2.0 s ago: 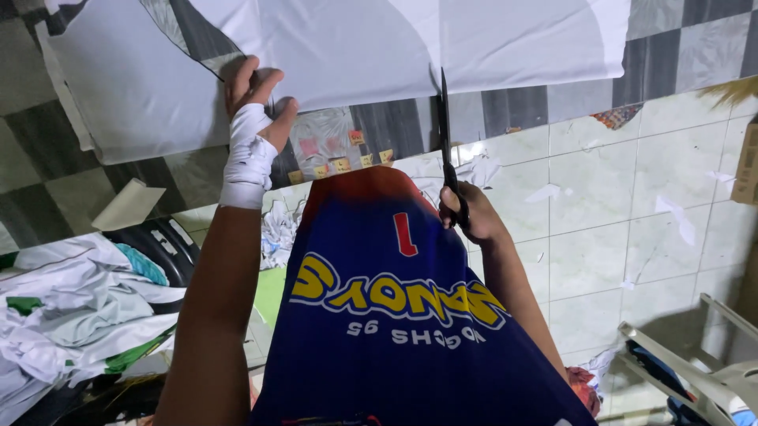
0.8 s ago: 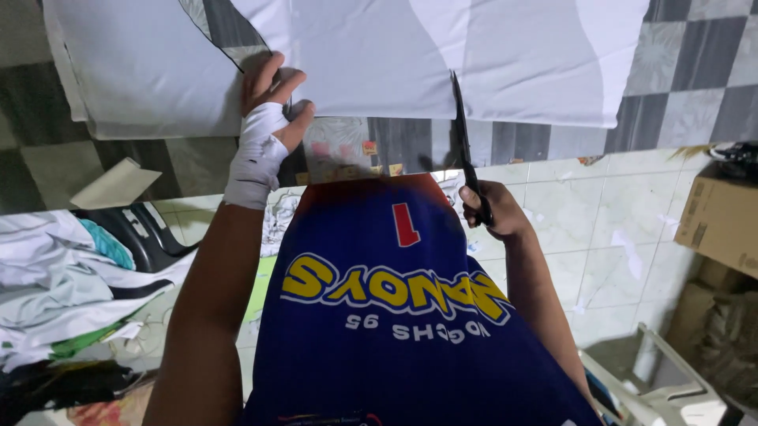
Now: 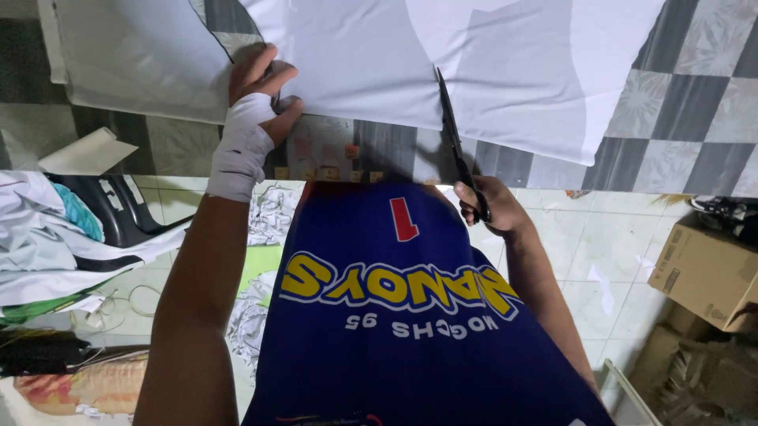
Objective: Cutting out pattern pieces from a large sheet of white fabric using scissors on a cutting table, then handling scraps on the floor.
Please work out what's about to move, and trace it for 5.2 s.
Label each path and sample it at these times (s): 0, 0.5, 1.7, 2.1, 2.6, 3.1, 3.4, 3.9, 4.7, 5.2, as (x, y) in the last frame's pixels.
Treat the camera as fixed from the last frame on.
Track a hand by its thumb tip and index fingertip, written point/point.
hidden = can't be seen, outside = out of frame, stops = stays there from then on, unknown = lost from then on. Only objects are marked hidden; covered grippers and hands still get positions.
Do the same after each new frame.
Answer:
black scissors: (457, 149) (459, 152) (454, 137) (455, 125) (453, 106) (444, 88) (434, 87) (416, 78) (409, 53) (410, 29)
large white fabric sheet: (448, 65) (455, 70) (455, 64) (453, 59) (449, 52) (447, 45) (446, 44) (448, 41) stops
left hand: (294, 103)/(295, 72) (350, 125)/(342, 90) (348, 119)/(341, 94) (349, 121)/(341, 94) (350, 122)/(342, 94) (354, 117)/(342, 91) (353, 120)/(341, 94) (349, 120)/(340, 95) (351, 124)/(341, 97) (354, 124)/(341, 97)
right hand: (454, 185)/(469, 204) (460, 190)/(466, 206) (451, 175)/(467, 189) (455, 162)/(477, 177) (459, 145)/(481, 160) (445, 122)/(463, 148) (427, 120)/(442, 149) (403, 104)/(417, 133) (391, 73)/(405, 103) (400, 47)/(411, 84)

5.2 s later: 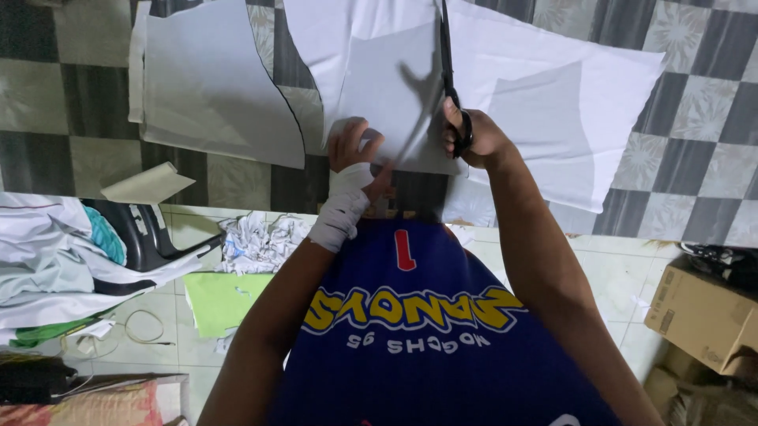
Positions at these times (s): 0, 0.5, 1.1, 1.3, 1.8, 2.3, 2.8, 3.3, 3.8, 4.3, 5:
black scissors: (450, 83) (511, 32) outside outside outside outside outside outside outside (458, 3) (453, 4)
large white fabric sheet: (471, 89) (457, 82) (465, 62) (462, 58) (458, 67) (454, 67) (452, 74) (450, 77) (448, 80) stops
left hand: (391, 160)/(382, 136) (394, 164)/(381, 135) (407, 139)/(380, 117) (409, 137)/(379, 116) (409, 143)/(380, 120) stops
right hand: (441, 97)/(446, 128) (528, 61)/(559, 67) outside outside outside outside (534, 7)/outside (522, 13)/outside (513, 15)/(529, 2) (498, 18)/(517, 6) (492, 23)/(519, 2)

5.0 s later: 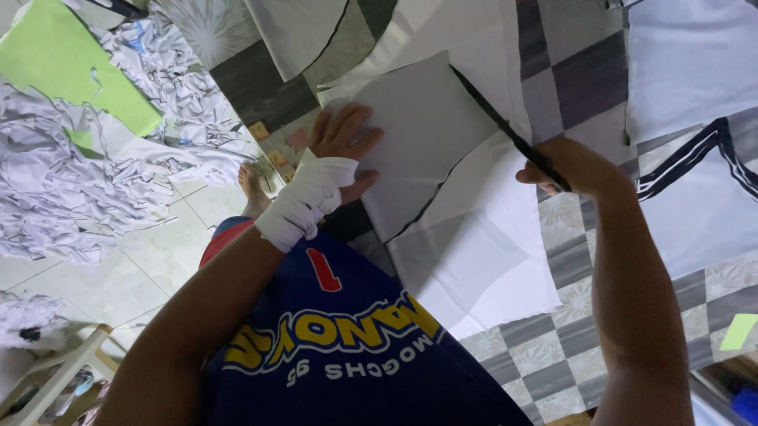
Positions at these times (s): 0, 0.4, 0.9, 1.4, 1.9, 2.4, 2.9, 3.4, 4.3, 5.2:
black scissors: (513, 134) (493, 141) (475, 139) (465, 148) (426, 242) (459, 181) (463, 168) (462, 163) (443, 246) (337, 299)
large white fabric sheet: (448, 172) (450, 171) (452, 173) (453, 175) (475, 229) (444, 276) stops
left hand: (374, 178)/(380, 133) (374, 178)/(379, 136) (375, 178)/(378, 136) (372, 180)/(377, 137) (359, 186)/(364, 143) (351, 196)/(357, 156) (351, 193)/(355, 156) (348, 193)/(353, 155) (328, 193)/(331, 151) (378, 238)/(386, 234)
right hand: (515, 178)/(542, 189) (493, 185)/(511, 197) (465, 177)/(484, 192) (450, 175)/(465, 197) (405, 282)/(406, 295) (448, 209)/(463, 229) (454, 205)/(474, 224) (452, 197)/(474, 218) (421, 286)/(408, 294) (309, 319)/(296, 322)

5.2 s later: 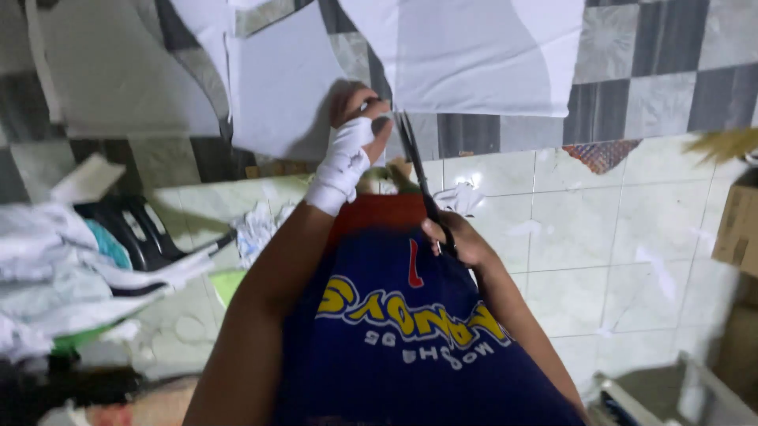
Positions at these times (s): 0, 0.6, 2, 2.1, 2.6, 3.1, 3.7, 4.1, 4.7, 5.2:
black scissors: (423, 187) (390, 177) (386, 181) (386, 179) (386, 168) (387, 152) (390, 126) (391, 109) (391, 94) (392, 67)
left hand: (391, 123)/(387, 112) (382, 124)/(384, 110) (380, 111)/(381, 115) (380, 113)/(379, 118) (381, 113)/(378, 119) (378, 114)/(378, 119) (386, 116)/(384, 115) stops
right hand: (420, 219)/(429, 236) (373, 208)/(380, 228) (370, 211)/(378, 230) (370, 209)/(378, 235) (367, 194)/(378, 222) (368, 177)/(381, 206) (375, 145)/(383, 174) (378, 129)/(384, 158) (375, 114)/(385, 140) (374, 81)/(385, 117)

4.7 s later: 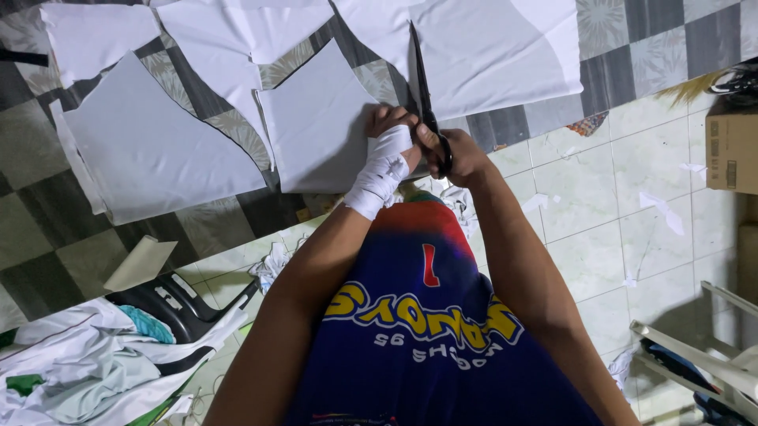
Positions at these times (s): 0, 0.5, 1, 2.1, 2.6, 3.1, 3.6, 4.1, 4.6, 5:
black scissors: (428, 106) (424, 81) (494, 141) (575, 146) (584, 144) (586, 134) (594, 125) (599, 114) (591, 102) (590, 93)
left hand: (420, 128)/(416, 130) (419, 132)/(419, 128) (423, 128)/(424, 130) (434, 113)/(418, 113) (430, 116)/(418, 115) stops
right hand: (417, 128)/(428, 150) (412, 98)/(423, 128) (503, 173)/(510, 204) (560, 168)/(556, 193) (574, 168)/(572, 192) (581, 160)/(580, 183) (596, 152)/(600, 171) (602, 143)/(613, 159) (597, 132)/(606, 148) (599, 122)/(610, 136)

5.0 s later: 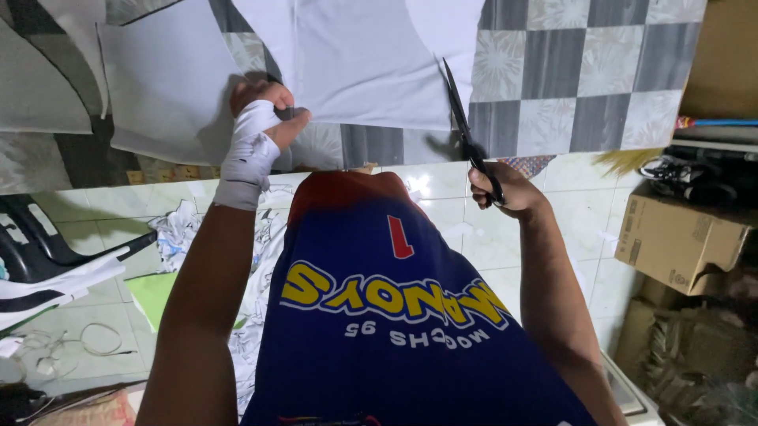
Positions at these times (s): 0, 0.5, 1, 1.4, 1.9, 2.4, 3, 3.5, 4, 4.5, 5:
black scissors: (468, 136) (469, 124) (465, 109) (463, 102) (458, 94) (449, 95) (430, 70) (417, 53) (409, 40) (430, 27) outside
large white fabric sheet: (370, 62) (370, 62) (373, 46) (372, 43) (375, 34) (363, 27) (363, 27) (363, 27) (363, 27) (363, 27) (369, 33)
left hand: (302, 113)/(288, 108) (304, 116)/(287, 110) (313, 119)/(291, 112) (315, 119)/(292, 111) (315, 120)/(292, 109) (319, 122)/(293, 113) (314, 121)/(293, 112) (309, 120)/(291, 112) (309, 121)/(292, 113) (316, 124)/(296, 113) (400, 89)/(370, 48)
right hand: (467, 167)/(478, 185) (471, 155)/(486, 169) (472, 150)/(493, 158) (475, 138)/(486, 153) (460, 132)/(479, 143) (445, 127)/(461, 144) (423, 93)/(434, 121) (405, 74)/(419, 103) (396, 61)/(414, 91) (425, 50)/(445, 79) outside

